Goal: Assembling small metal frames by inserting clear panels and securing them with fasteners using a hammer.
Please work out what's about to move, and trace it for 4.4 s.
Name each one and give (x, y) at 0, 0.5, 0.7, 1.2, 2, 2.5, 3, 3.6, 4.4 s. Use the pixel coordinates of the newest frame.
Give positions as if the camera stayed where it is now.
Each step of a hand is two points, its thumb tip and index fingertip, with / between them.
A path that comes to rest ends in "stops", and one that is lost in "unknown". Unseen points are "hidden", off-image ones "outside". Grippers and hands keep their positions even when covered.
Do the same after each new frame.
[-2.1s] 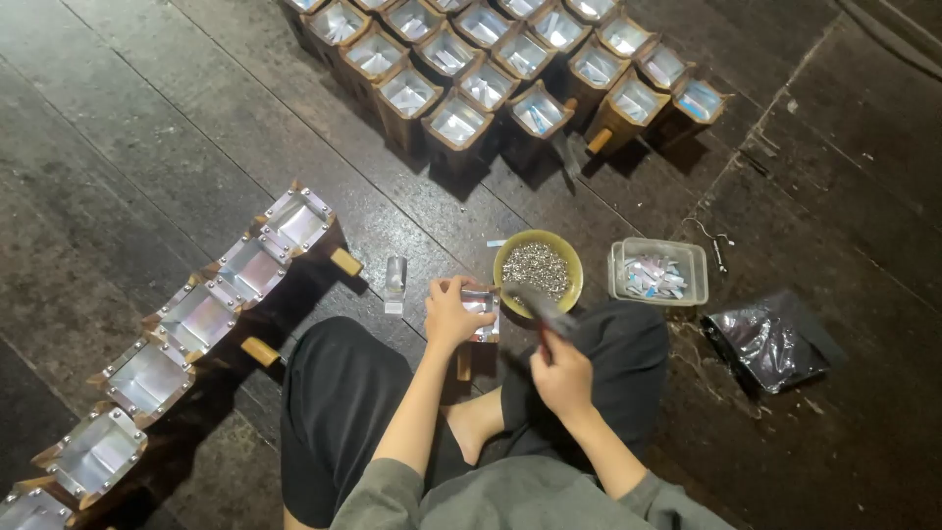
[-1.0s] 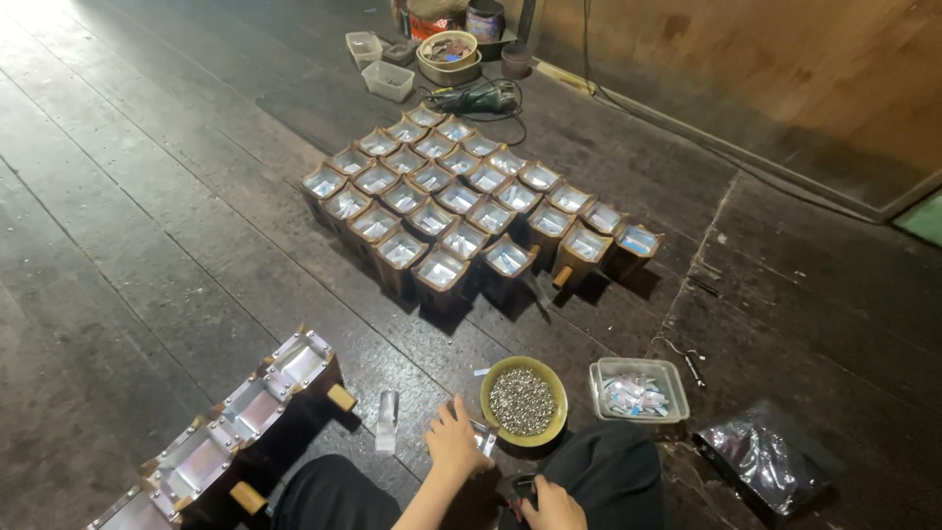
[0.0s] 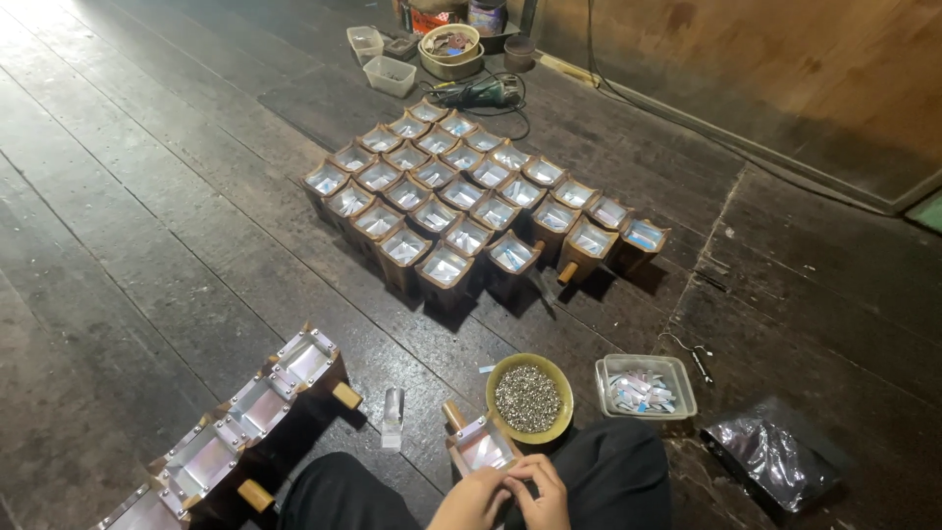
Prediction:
red-handled claw hammer: (527, 501) (523, 496) (524, 501) hidden hidden (527, 512) (526, 518) (556, 495) (502, 460)
left hand: (501, 499)/(509, 483) (441, 459)/(441, 447) (441, 459)/(442, 447) (448, 455)/(442, 457) (446, 454)/(439, 458) (429, 455)/(427, 445) (438, 456)/(439, 443) (435, 451)/(433, 449) (443, 457)/(444, 453)
right hand: (507, 482)/(511, 481) (524, 511)/(541, 513) (521, 519)/(540, 506) (479, 495)/(471, 479) (468, 500)/(460, 474) (533, 503)/(553, 496) (519, 527)/(520, 523) outside/(568, 512) (510, 510)/(510, 473)

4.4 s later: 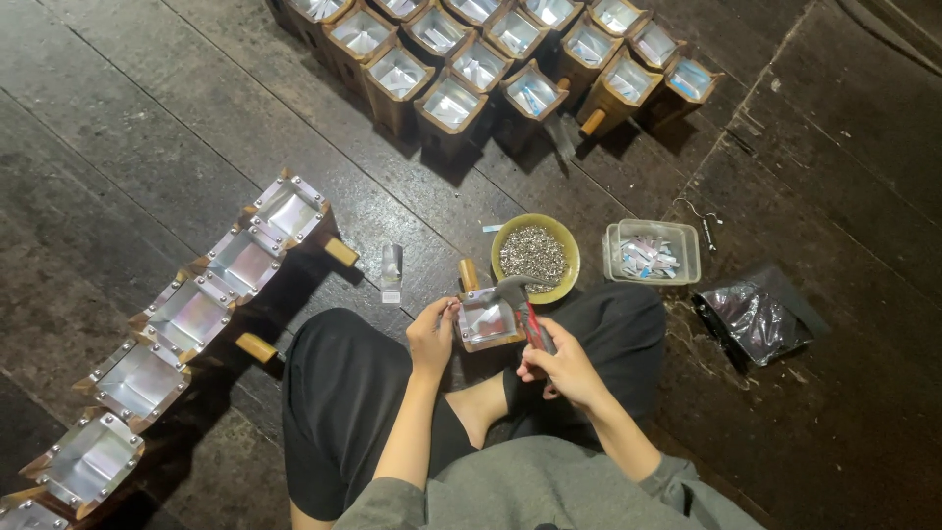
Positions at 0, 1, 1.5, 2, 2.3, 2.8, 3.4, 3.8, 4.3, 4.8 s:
red-handled claw hammer: (525, 312) (503, 321) (585, 323) (548, 360) (559, 345) stops
left hand: (455, 305)/(455, 302) (452, 310)/(459, 310) (452, 308)/(452, 293) (458, 305)/(451, 285) (463, 307)/(457, 292) (465, 306)/(461, 295) (459, 310)/(464, 301) (459, 311)/(463, 304) (431, 303)/(429, 300) (450, 313)/(433, 305)
right hand: (526, 355)/(525, 321) (505, 359)/(493, 327) (560, 347)/(555, 329) (526, 340)/(536, 323) (535, 273)/(542, 267) (543, 269)/(546, 268) (545, 263)/(545, 259) (533, 258)/(527, 252) (462, 307)/(459, 306) (458, 311)/(452, 315)

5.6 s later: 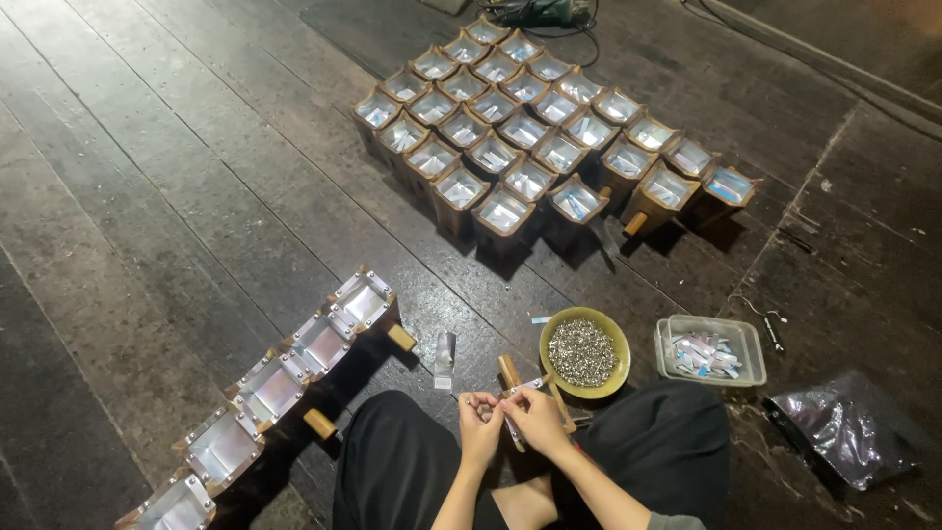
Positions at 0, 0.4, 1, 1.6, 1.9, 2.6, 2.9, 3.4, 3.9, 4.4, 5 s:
red-handled claw hammer: (580, 425) (580, 425) (580, 425) (587, 448) (590, 458) (579, 486) (574, 439) (536, 415) (564, 433) (605, 442) (587, 443)
left hand: (501, 406)/(483, 403) (500, 408)/(480, 405) (500, 408)/(480, 409) (499, 410)/(481, 407) (515, 418)/(485, 401) (543, 451)/(499, 405) (549, 452)/(501, 409) (545, 453)/(499, 402) (545, 454)/(500, 415) (542, 435)/(507, 408) (512, 405)/(515, 400)
right hand: (505, 406)/(509, 411) (504, 406)/(506, 394) (507, 411)/(503, 401) (547, 417)/(544, 406) (594, 454)/(607, 462) outside/(590, 507) (587, 504)/(588, 464) (555, 467)/(556, 432) (580, 483)/(574, 455) (605, 486)/(600, 474) (578, 459)/(586, 434)

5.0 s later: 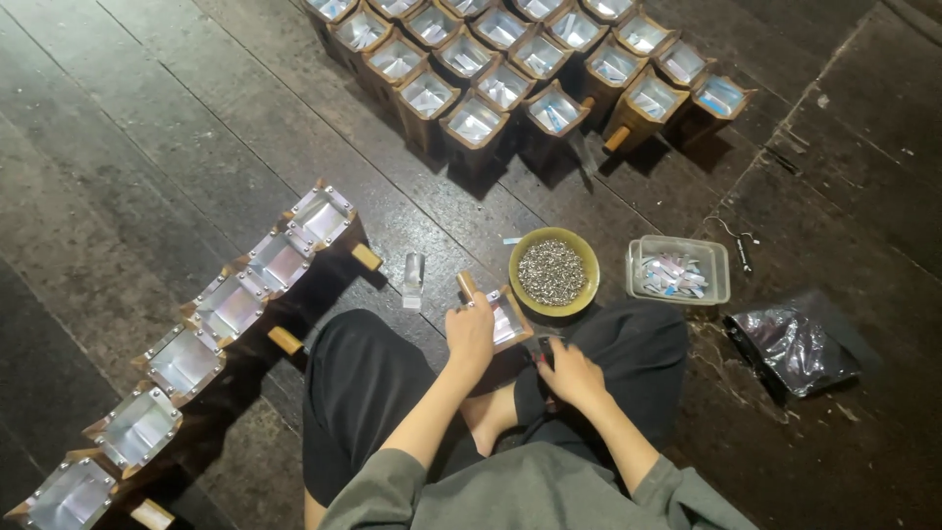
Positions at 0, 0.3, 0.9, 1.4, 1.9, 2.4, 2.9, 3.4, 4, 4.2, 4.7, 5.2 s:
red-handled claw hammer: (545, 358) (551, 378) (551, 378) (551, 378) (551, 378) (551, 378) (551, 378) (551, 378) (536, 353) (535, 349) (575, 305) (570, 314)
wooden frame with metal insert and peg: (499, 319) (491, 322) (490, 319) (491, 318) (496, 321) (478, 315) stops
left hand: (478, 318)/(481, 313) (487, 353)/(472, 333) (492, 353)/(475, 342) (497, 357)/(476, 349) (499, 360)/(479, 354) (500, 358)/(483, 345) (494, 297)/(494, 294) (496, 302)/(497, 298) (501, 307)/(502, 299) stops
right hand: (541, 366)/(551, 343) (519, 343)/(510, 324) (518, 343)/(510, 339) (511, 344)/(510, 341) (500, 343)/(530, 341) (496, 327)/(507, 298) (495, 323)/(508, 296) (494, 322)/(506, 294) (529, 382)/(549, 361) (528, 378)/(532, 375) (565, 348)/(577, 320) (553, 344)/(564, 337)

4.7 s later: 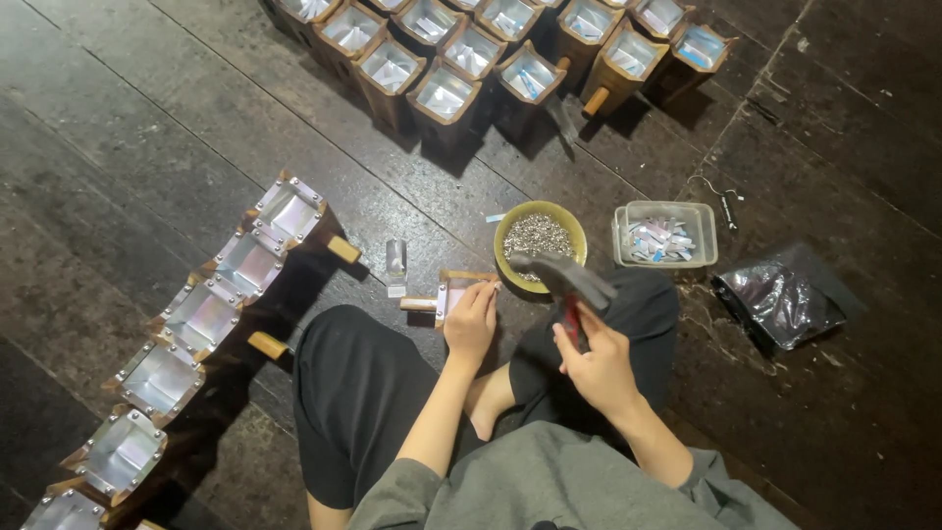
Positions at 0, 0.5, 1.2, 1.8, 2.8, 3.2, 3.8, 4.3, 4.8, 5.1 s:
red-handled claw hammer: (568, 299) (563, 304) (538, 350) (539, 354) (539, 354) (539, 354) (539, 354) (539, 354) (533, 341) (529, 342)
left hand: (494, 293)/(497, 285) (494, 294)/(496, 286) (491, 295)/(471, 253) (492, 294)/(467, 271) (490, 289)/(460, 272) (489, 285)/(460, 269) (495, 291)/(466, 272) stops
right hand: (558, 331)/(569, 301) (546, 327)/(557, 319) (538, 368)/(542, 349) (492, 282)/(485, 277) (530, 266)/(537, 266) (522, 265)/(523, 261) (497, 286)/(494, 282) (490, 280)/(493, 282) (525, 361)/(551, 348) (528, 355)/(524, 344)

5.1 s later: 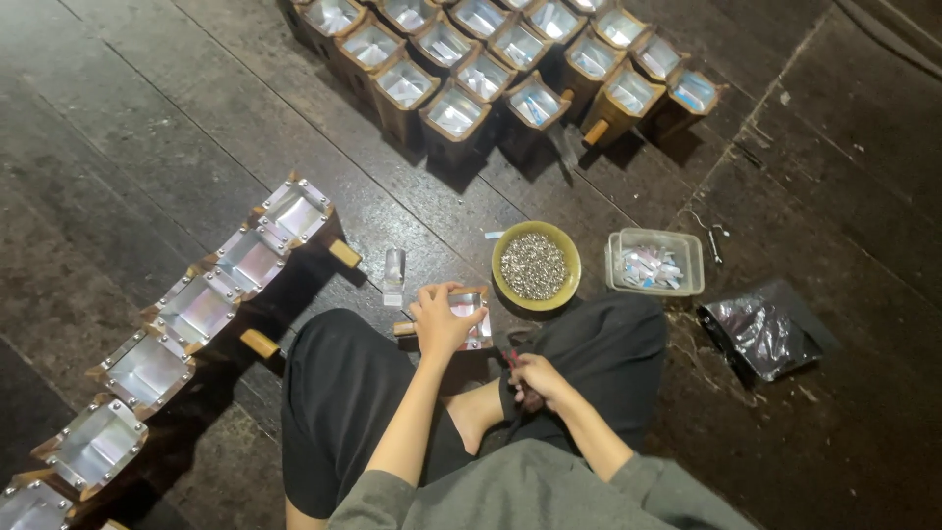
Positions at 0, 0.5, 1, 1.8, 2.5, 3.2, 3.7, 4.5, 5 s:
red-handled claw hammer: (515, 365) (529, 319) (537, 321) (538, 316) (553, 340) (557, 350) (542, 359) (520, 372) (522, 374)
left hand: (486, 312)/(459, 290) (487, 312)/(460, 291) (488, 316)/(460, 289) (486, 315)/(459, 286) (452, 314)/(444, 285) (481, 297)/(491, 294) (527, 353)/(533, 330) (424, 326)/(423, 322) (435, 329)/(402, 337)
right hand: (512, 378)/(509, 366) (530, 347)/(535, 325) (535, 343)/(534, 346) (545, 351)/(546, 322) (545, 372)/(544, 343) (539, 339)/(540, 340) (523, 327)/(513, 312) (514, 390)/(538, 377) (514, 388)/(532, 379)

